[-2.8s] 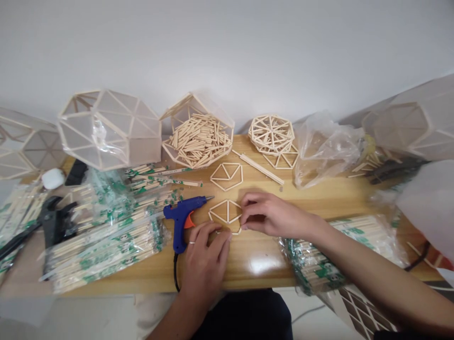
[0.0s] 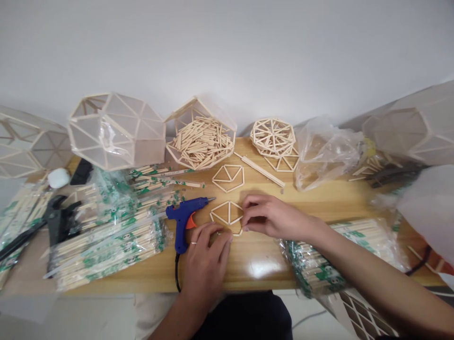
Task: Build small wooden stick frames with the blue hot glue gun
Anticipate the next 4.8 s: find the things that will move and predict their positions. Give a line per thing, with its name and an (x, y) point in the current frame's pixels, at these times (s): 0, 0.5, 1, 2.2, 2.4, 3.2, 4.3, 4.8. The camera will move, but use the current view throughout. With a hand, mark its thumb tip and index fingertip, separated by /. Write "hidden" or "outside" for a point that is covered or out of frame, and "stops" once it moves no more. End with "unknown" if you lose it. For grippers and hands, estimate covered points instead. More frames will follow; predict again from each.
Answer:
right hand: (242, 228)/(243, 230) (243, 226)/(243, 234) (244, 226)/(244, 233) (244, 226)/(243, 233) (244, 226)/(243, 233) (244, 226)/(244, 235) (243, 226)/(243, 234) (246, 214)/(247, 215)

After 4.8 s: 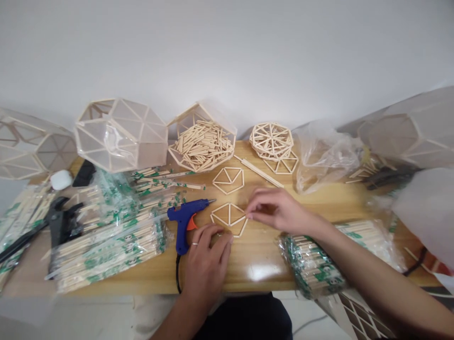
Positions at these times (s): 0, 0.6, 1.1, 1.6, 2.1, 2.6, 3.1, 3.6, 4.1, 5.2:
left hand: (225, 237)/(232, 237) (225, 237)/(229, 236) (226, 240)/(231, 239) (226, 243)/(233, 244) (199, 249)/(204, 248) (193, 253)/(199, 252) (225, 238)/(229, 236) stops
right hand: (246, 215)/(247, 217) (250, 201)/(250, 198) (255, 190)/(256, 193) (267, 186)/(267, 182) (272, 186)/(257, 180) (244, 235)/(242, 239) (244, 230)/(243, 238) (246, 228)/(248, 239) (243, 230)/(246, 239) (240, 232)/(240, 238)

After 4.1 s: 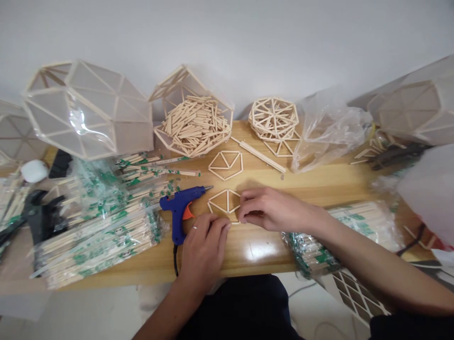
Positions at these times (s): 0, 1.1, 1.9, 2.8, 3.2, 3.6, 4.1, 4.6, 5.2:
left hand: (226, 224)/(228, 222) (226, 225)/(228, 224) (226, 224)/(228, 225) (225, 224)/(228, 225) (226, 223)/(228, 227) (226, 223)/(228, 227) (226, 224)/(228, 228) (210, 237)/(207, 223) (213, 242)/(205, 223)
right hand: (242, 216)/(246, 226) (239, 219)/(239, 225) (243, 244)/(237, 224) (250, 234)/(239, 220) (252, 236)/(235, 222) (254, 237)/(234, 221) (250, 236)/(236, 220) (232, 190)/(227, 193) (230, 188)/(227, 190)

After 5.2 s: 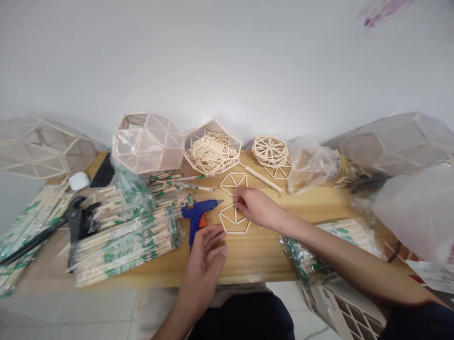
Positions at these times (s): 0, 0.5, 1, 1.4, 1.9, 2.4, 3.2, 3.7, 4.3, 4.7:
left hand: (225, 245)/(217, 231) (225, 244)/(217, 231) (222, 245)/(216, 231) (225, 239)/(216, 222) (226, 234)/(218, 216) (223, 231)/(215, 215) (220, 233)/(213, 218) (194, 242)/(195, 233) (191, 243)/(193, 236) (191, 245)/(192, 236)
right hand: (237, 203)/(235, 205) (238, 202)/(235, 205) (240, 202)/(236, 207) (251, 203)/(250, 210) (256, 218)/(252, 216) (259, 216)/(253, 217) (232, 218)/(224, 219) (217, 216)/(217, 214) (214, 218)/(215, 217) (218, 211)/(220, 215)

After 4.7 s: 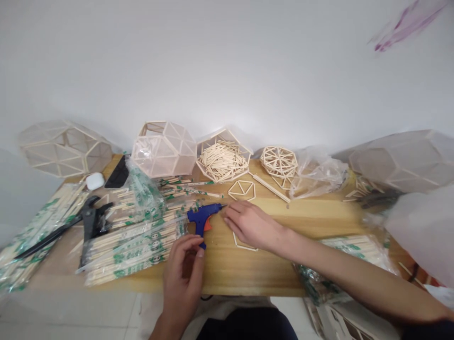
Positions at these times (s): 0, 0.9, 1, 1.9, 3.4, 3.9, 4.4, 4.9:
blue hot glue gun: (201, 216) (203, 222) (195, 225) (219, 173) (221, 181) (222, 182) stops
pentagonal wooden stick frame: (245, 236) (250, 235) (250, 229) (267, 191) (270, 193) (270, 194) stops
left hand: (199, 250)/(201, 242) (205, 236)/(197, 235) (199, 238)/(191, 235) (225, 177)/(221, 188) (226, 185)/(218, 199) (227, 186)/(216, 202) stops
right hand: (226, 218)/(228, 222) (252, 215)/(247, 218) (254, 213)/(246, 212) (261, 190)/(261, 186) (265, 190)/(264, 189) (265, 190)/(260, 187) (264, 190)/(261, 189) (266, 184)/(263, 189)

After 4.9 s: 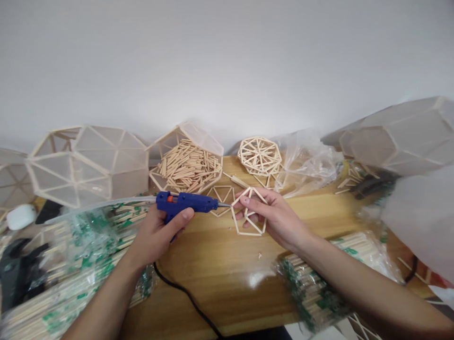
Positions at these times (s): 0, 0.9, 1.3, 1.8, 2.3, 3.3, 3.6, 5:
left hand: (191, 209)/(180, 227) (191, 212)/(182, 224) (193, 210)/(184, 224) (194, 210)/(192, 226) (191, 215)/(187, 222) (186, 211)/(188, 222) (197, 210)/(196, 226) (193, 210)/(192, 224)

